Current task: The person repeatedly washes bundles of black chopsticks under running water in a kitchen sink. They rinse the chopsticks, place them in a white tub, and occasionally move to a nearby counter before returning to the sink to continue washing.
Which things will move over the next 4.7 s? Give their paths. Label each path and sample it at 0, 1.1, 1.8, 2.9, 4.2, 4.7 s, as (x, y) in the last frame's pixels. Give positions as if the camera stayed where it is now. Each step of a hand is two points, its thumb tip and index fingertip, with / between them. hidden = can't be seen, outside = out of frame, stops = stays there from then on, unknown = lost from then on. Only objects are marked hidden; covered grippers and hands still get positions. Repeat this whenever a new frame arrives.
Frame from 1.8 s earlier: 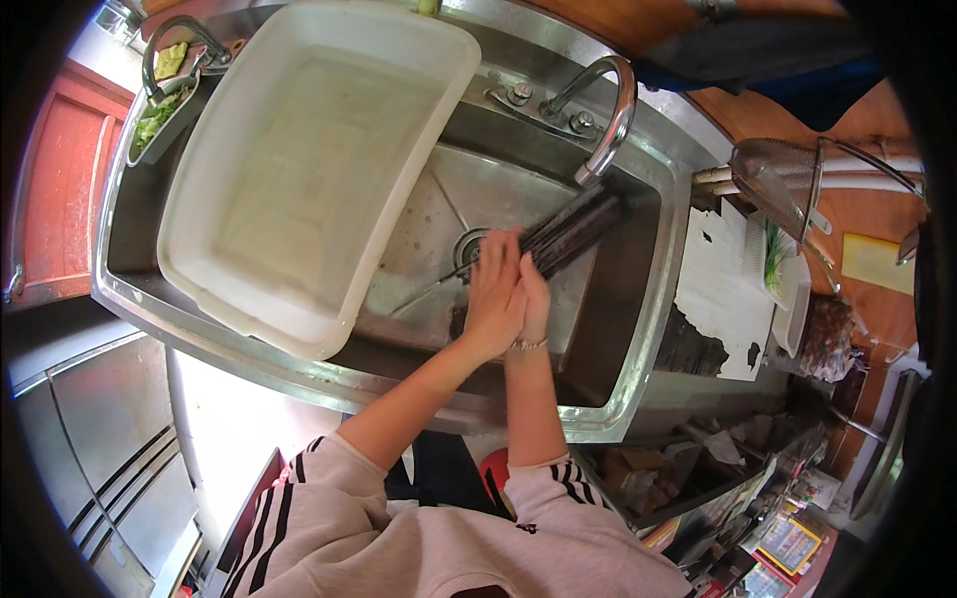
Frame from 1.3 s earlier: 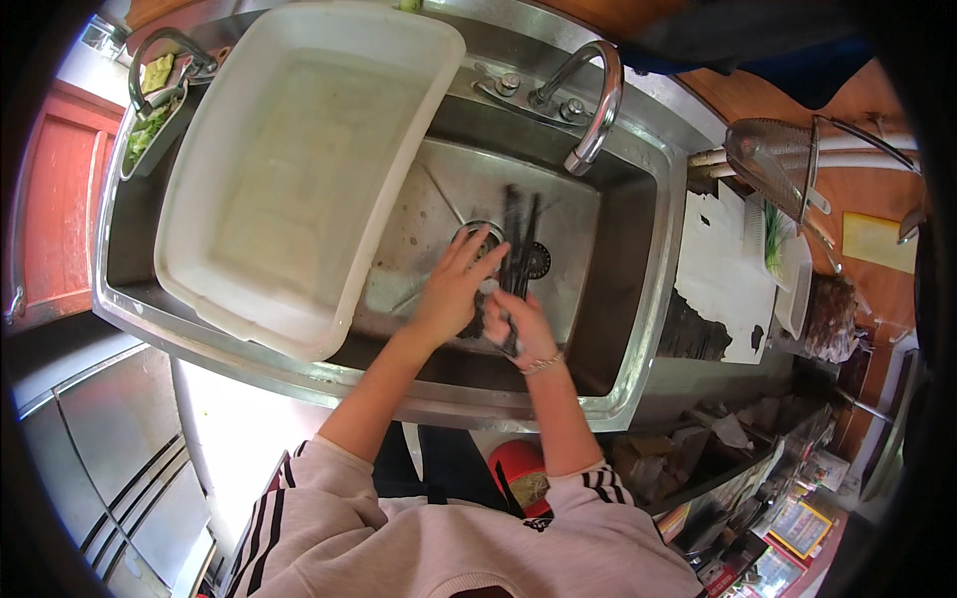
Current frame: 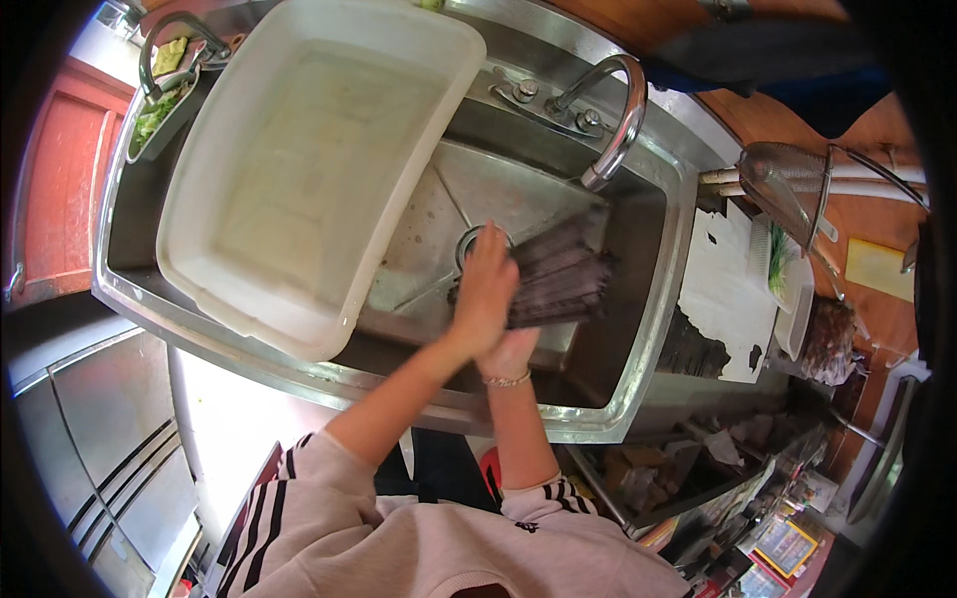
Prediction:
bundle of black chopsticks: (541, 281) (517, 301) (539, 284) (591, 294) (565, 264) (564, 258)
left hand: (516, 270)/(504, 223) (499, 281)/(501, 261) (458, 277)/(477, 274) (560, 294)/(548, 237) (504, 313)/(505, 282) (529, 250)/(514, 214)
right hand: (540, 286)/(514, 249) (523, 279)/(493, 246) (527, 266)/(515, 281) (567, 353)/(535, 269) (582, 243)/(555, 243) (572, 273)/(537, 231)

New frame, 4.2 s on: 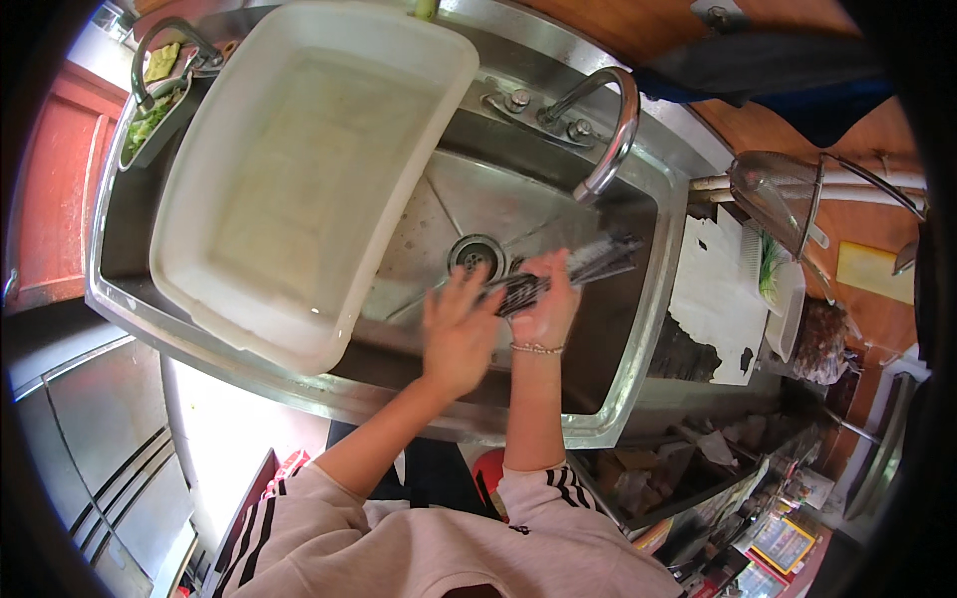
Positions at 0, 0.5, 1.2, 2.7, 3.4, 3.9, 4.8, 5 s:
bundle of black chopsticks: (556, 274) (555, 268) (543, 232) (529, 201) (540, 230) (540, 262) (588, 254) (572, 255)
left hand: (495, 322)/(497, 291) (521, 261)/(505, 224) (506, 130)/(516, 106) (522, 222)/(500, 191) (516, 234)/(511, 205) (468, 257)/(484, 255) (533, 258)/(535, 251) (529, 256)/(515, 224)
right hand: (573, 253)/(546, 253) (563, 284)/(528, 242) (552, 201)/(545, 216) (580, 236)/(523, 199) (535, 247)/(519, 210) (535, 231)/(528, 253) (569, 257)/(559, 235) (590, 289)/(538, 234)

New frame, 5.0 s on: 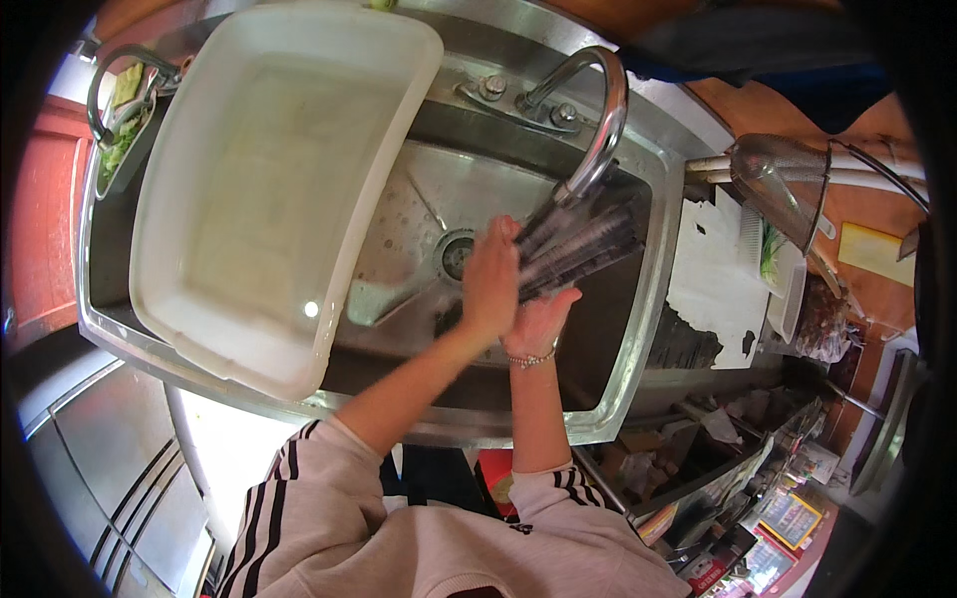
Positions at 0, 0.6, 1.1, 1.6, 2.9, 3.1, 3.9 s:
bundle of black chopsticks: (561, 251) (535, 251) (532, 250) (503, 255) (515, 239) (522, 263) (492, 292)
left hand: (515, 254)/(499, 220) (500, 261)/(477, 211) (505, 267)/(487, 225) (447, 268)/(465, 257) (492, 292)/(477, 251) (449, 305)/(456, 285) (459, 312)/(443, 286)
right hand: (580, 290)/(523, 230) (556, 276)/(515, 234) (543, 292)/(493, 248) (491, 250)/(483, 258) (488, 267)/(482, 252) (511, 247)/(499, 260) (526, 263)/(513, 259)

